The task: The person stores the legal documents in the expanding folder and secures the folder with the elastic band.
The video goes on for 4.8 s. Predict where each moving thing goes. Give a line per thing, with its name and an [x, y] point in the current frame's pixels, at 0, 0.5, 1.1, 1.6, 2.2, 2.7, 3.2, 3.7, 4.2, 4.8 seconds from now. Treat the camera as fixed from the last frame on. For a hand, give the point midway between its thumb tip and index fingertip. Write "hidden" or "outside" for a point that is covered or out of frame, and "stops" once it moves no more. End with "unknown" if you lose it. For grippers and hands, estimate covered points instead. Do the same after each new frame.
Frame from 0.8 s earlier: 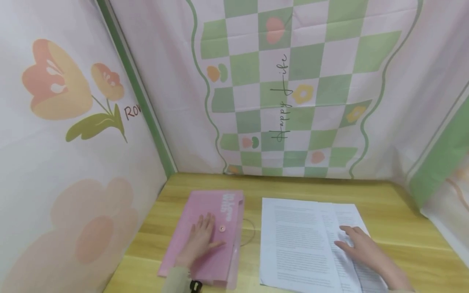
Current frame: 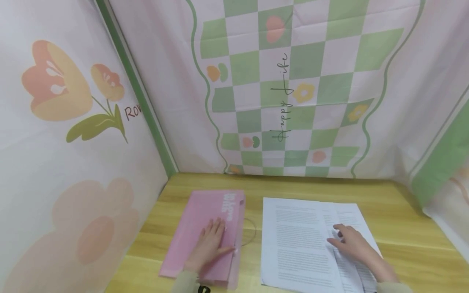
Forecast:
right hand: [341, 232] [338, 233] [333, 233] [329, 233] [331, 233] [329, 238] [328, 235] [331, 235] stops

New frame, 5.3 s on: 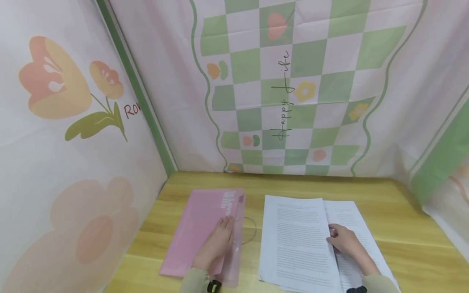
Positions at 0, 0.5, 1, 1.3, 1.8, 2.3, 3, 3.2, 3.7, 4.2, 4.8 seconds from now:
white printed document: [297, 240] [297, 239] [297, 235] [297, 232] [300, 228] [295, 226] [286, 225] [283, 225] [274, 224] [268, 224] [263, 224]
left hand: [242, 224] [240, 224] [237, 221] [236, 220] [235, 219] stops
right hand: [339, 232] [339, 228] [338, 226] [339, 225] [342, 223] [336, 221] [327, 219] [324, 218] [314, 215] [308, 214] [303, 214]

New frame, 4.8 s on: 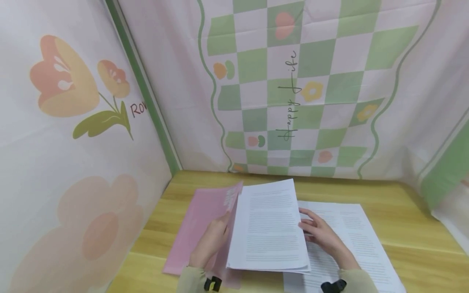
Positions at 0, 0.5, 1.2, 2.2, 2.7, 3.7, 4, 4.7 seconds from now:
white printed document: [267, 225] [262, 226] [258, 228] [256, 229] [252, 229] [246, 234] [245, 232] [242, 230]
right hand: [308, 216] [302, 217] [298, 218] [296, 221] [291, 219] [281, 221] [279, 220] [273, 218]

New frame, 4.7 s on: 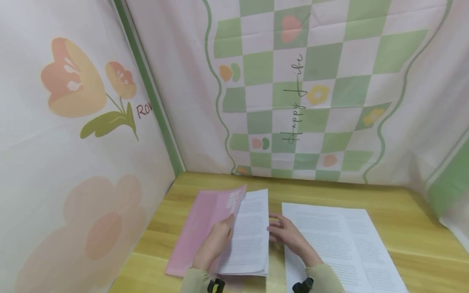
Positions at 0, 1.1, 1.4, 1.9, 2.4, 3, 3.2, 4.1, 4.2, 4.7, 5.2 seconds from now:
right hand: [277, 221] [266, 221] [266, 224] [265, 227] [265, 227] [259, 225] [259, 224] [257, 222] [258, 224] stops

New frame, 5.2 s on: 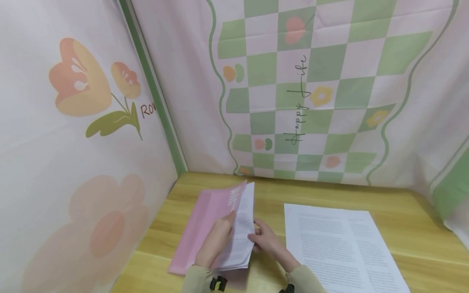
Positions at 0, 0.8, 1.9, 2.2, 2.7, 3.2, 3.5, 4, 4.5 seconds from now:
right hand: [259, 227] [253, 227] [248, 226] [246, 226] [244, 227] [249, 232] [257, 232] [275, 230] [299, 229]

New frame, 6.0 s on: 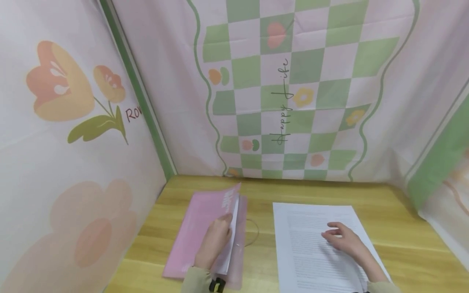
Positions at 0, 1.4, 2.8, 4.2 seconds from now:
right hand: [335, 227] [350, 244] [347, 245] [345, 239]

